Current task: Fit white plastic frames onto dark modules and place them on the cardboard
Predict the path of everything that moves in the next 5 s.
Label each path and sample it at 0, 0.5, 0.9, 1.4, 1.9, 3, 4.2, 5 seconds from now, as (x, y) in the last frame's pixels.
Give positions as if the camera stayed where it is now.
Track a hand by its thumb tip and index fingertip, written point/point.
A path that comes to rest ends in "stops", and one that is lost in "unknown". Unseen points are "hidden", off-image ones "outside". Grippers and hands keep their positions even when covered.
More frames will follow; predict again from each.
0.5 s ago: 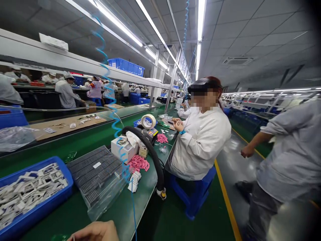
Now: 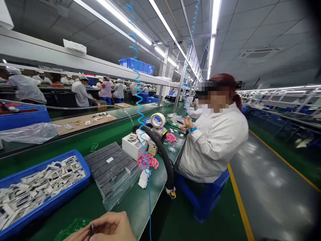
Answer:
dark display module: (91, 231) outside outside outside outside (110, 216) outside outside
right hand: outside/(92, 226) outside/(83, 240) outside/(85, 233) outside/(85, 234) outside (110, 220)/(112, 209) outside (139, 187)/(140, 182)

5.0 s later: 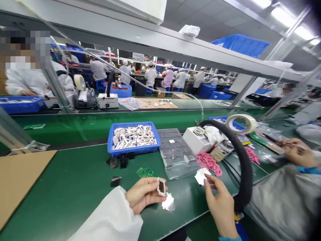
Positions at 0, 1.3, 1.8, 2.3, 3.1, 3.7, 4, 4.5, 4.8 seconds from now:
white plastic frame: (161, 187) hidden hidden (157, 187) (162, 189) (164, 191) (163, 189) (165, 190) (166, 193)
small white backing sheet: hidden hidden hidden (165, 184) (171, 185) (164, 191) (163, 188) (165, 190) (167, 193)

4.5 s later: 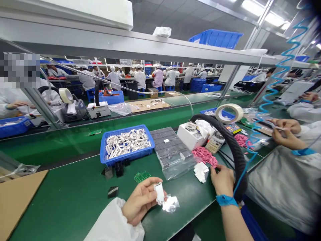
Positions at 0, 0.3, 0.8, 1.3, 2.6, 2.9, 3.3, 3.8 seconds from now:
white plastic frame: (159, 193) (161, 196) (162, 197) (162, 197) (162, 199) (161, 196) (163, 190) (166, 190)
pink connector strip: hidden (207, 166) (164, 187) (164, 187) (163, 189) (162, 187) hidden hidden
left hand: (158, 193)/(161, 183) (159, 193)/(163, 183) (160, 194)/(162, 188) (160, 194)/(163, 188) (159, 196)/(163, 189) (158, 194)/(162, 184) (161, 195)/(163, 183) (165, 201)/(162, 183)
right hand: (211, 166)/(215, 165) (207, 166)/(208, 167) (170, 188)/(170, 194) (173, 191)/(171, 193) (167, 188)/(167, 184) (168, 191)/(171, 189) (169, 198)/(167, 197) (170, 190)/(169, 199)

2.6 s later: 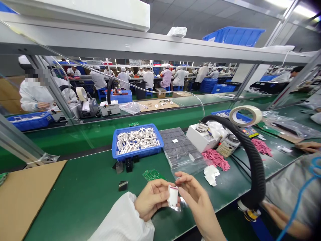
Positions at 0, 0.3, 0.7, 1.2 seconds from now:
white plastic frame: (173, 196) (172, 193) (173, 188) (176, 188)
left hand: (170, 193)/(173, 187) (169, 190)/(172, 182) (172, 192)/(173, 181) (176, 198)/(172, 181)
right hand: (178, 186)/(178, 183) (179, 190)/(181, 187) (179, 196)/(177, 195) (180, 189)/(178, 197)

